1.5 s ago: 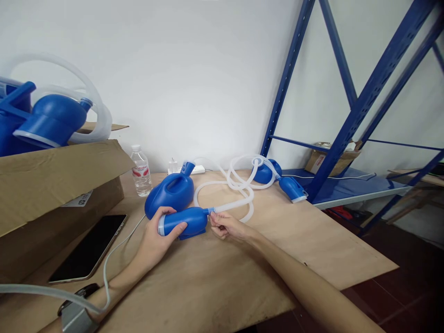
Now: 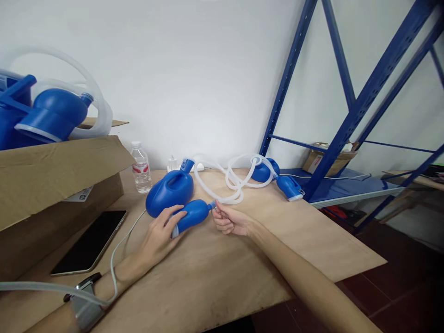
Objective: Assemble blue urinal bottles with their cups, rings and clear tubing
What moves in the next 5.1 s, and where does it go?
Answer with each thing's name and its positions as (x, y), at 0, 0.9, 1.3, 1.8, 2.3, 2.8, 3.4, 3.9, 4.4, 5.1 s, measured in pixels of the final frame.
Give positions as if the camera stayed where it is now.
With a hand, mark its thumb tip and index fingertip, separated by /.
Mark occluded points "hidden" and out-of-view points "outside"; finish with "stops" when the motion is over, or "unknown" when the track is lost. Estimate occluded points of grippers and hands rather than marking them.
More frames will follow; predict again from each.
left hand: (183, 225)/(187, 212) (183, 223)/(184, 208) stops
right hand: (213, 197)/(220, 216) (217, 196)/(212, 205) (214, 196)/(209, 203) (216, 192)/(215, 205) (213, 197)/(211, 203) (211, 200)/(209, 206) (213, 197)/(212, 208) (213, 196)/(222, 211) (213, 199)/(222, 208) (214, 197)/(218, 208)

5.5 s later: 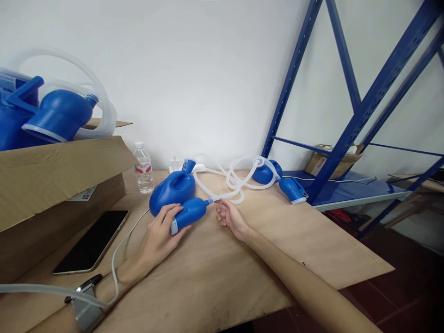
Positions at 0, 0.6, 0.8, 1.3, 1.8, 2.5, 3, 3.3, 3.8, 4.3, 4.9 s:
left hand: (186, 224)/(183, 208) (186, 223)/(182, 208) (186, 224)/(183, 208) (187, 224)/(183, 208) (187, 222)/(182, 207) (186, 223)/(181, 207) (186, 223)/(182, 207) (187, 223)/(182, 207) (188, 225)/(182, 208) (187, 227)/(182, 211) (174, 224)/(189, 217)
right hand: (219, 198)/(217, 202) (215, 200)/(216, 207) (214, 201)/(213, 208) (214, 199)/(211, 209) (214, 200)/(218, 209) (213, 200)/(210, 204) (217, 196)/(211, 205) (218, 197)/(215, 206) (218, 198)/(217, 209) (217, 201)/(219, 215) (211, 206)/(214, 219)

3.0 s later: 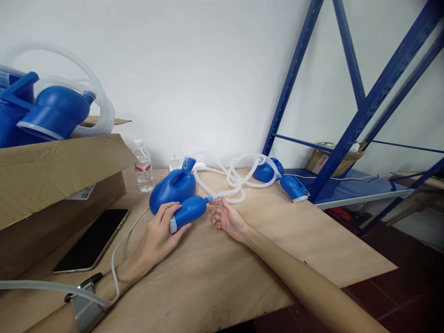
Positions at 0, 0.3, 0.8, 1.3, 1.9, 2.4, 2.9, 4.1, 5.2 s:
blue urinal cup with handle and white ring: (189, 210) (189, 210) (190, 211) (191, 212) (192, 209) (195, 210) (192, 212) (196, 213) (197, 215)
left hand: (186, 222)/(182, 206) (187, 222)/(182, 206) (188, 224)/(182, 206) (187, 226)/(182, 209) (174, 223)/(190, 216) (182, 224)/(191, 212) (191, 222)/(183, 211) (188, 229)/(199, 231) (188, 230)/(199, 232)
right hand: (218, 194)/(211, 204) (219, 195)/(216, 205) (219, 196)/(218, 208) (217, 200)/(219, 214) (211, 204)/(214, 217) (214, 200)/(218, 212) (211, 201)/(215, 210) (212, 205)/(217, 213) (213, 208)/(217, 213)

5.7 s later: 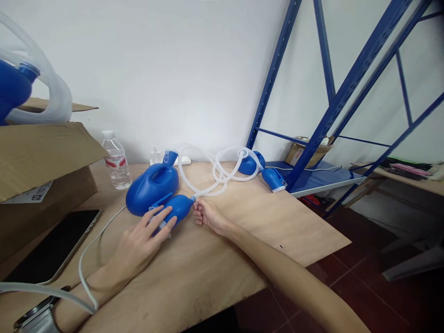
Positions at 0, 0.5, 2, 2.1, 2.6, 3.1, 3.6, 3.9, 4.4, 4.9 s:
blue urinal cup with handle and white ring: (175, 209) (171, 208) (174, 210) (173, 210) (173, 210) (172, 211) (173, 211) (172, 212) (173, 211) (173, 229)
clear corrugated tubing: (209, 187) (208, 186) (210, 183) (209, 183) (209, 181) (208, 181) (209, 181) (209, 181) (210, 175) (217, 177)
left hand: (160, 228)/(175, 219) (169, 217)/(162, 202) (172, 219)/(164, 203) (171, 218)/(163, 203) (170, 217)/(160, 201) (171, 218)/(161, 203) (171, 218)/(161, 204) (171, 218)/(161, 205) (169, 215)/(161, 206) (193, 213)/(182, 213)
right hand: (195, 199)/(197, 208) (197, 195)/(197, 197) (197, 206)/(191, 189) (196, 206)/(191, 188) (195, 203)/(192, 196) (198, 194)/(190, 197) (198, 194)/(191, 199) (197, 196)/(190, 199) (196, 203)/(196, 191) (193, 210)/(195, 201)

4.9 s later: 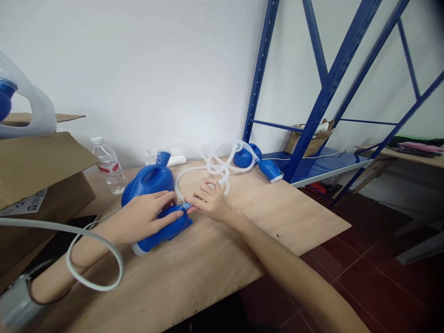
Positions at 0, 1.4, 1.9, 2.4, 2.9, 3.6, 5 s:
blue urinal cup with handle and white ring: (164, 228) (185, 223) (188, 221) (184, 224) (188, 222) (189, 222) (185, 225)
left hand: (182, 211)/(172, 212) (179, 194)/(171, 206) (185, 190)/(175, 204) (184, 186)/(176, 200) (184, 190)/(174, 202) (185, 189)/(177, 202) (187, 189)/(178, 203)
right hand: (185, 208)/(186, 199) (186, 206)/(182, 199) (186, 205)/(184, 200) (182, 207)/(182, 204) (186, 205)/(183, 200) (189, 204)/(186, 201) (186, 207)/(184, 208)

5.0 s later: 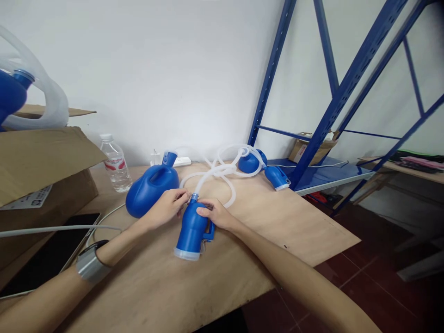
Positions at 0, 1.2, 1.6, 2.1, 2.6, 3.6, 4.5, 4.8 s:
blue urinal cup with handle and white ring: (191, 229) (192, 228) (188, 215) (206, 187) (191, 186) (170, 189) (158, 186) (167, 185)
blue urinal bottle: (153, 188) (153, 188) (153, 188) (157, 189) hidden (175, 171) (173, 171) (177, 169)
clear corrugated tubing: (213, 174) (212, 174) (213, 173) (217, 174) (213, 166) (214, 177) (207, 163) (209, 156)
blue urinal cup with handle and white ring: (277, 178) (277, 178) (277, 178) (277, 178) (277, 178) (273, 172) (337, 187) (360, 202)
blue urinal bottle: (252, 162) (252, 162) (252, 162) (252, 162) (252, 162) (252, 162) (252, 162) (266, 166)
clear corrugated tubing: (239, 160) (239, 160) (239, 160) (239, 160) (239, 160) (239, 160) (303, 162) (312, 181)
left hand: (196, 192)/(186, 206) (195, 193)/(187, 205) (188, 184)/(185, 192) (168, 189)/(154, 165) unknown
right hand: (194, 211)/(190, 212) (195, 209)/(189, 208) (196, 202)/(194, 190) (216, 180)/(215, 176) (199, 184)/(205, 179) (267, 177)/(273, 162) (353, 165)/(355, 166) (361, 171)/(377, 171)

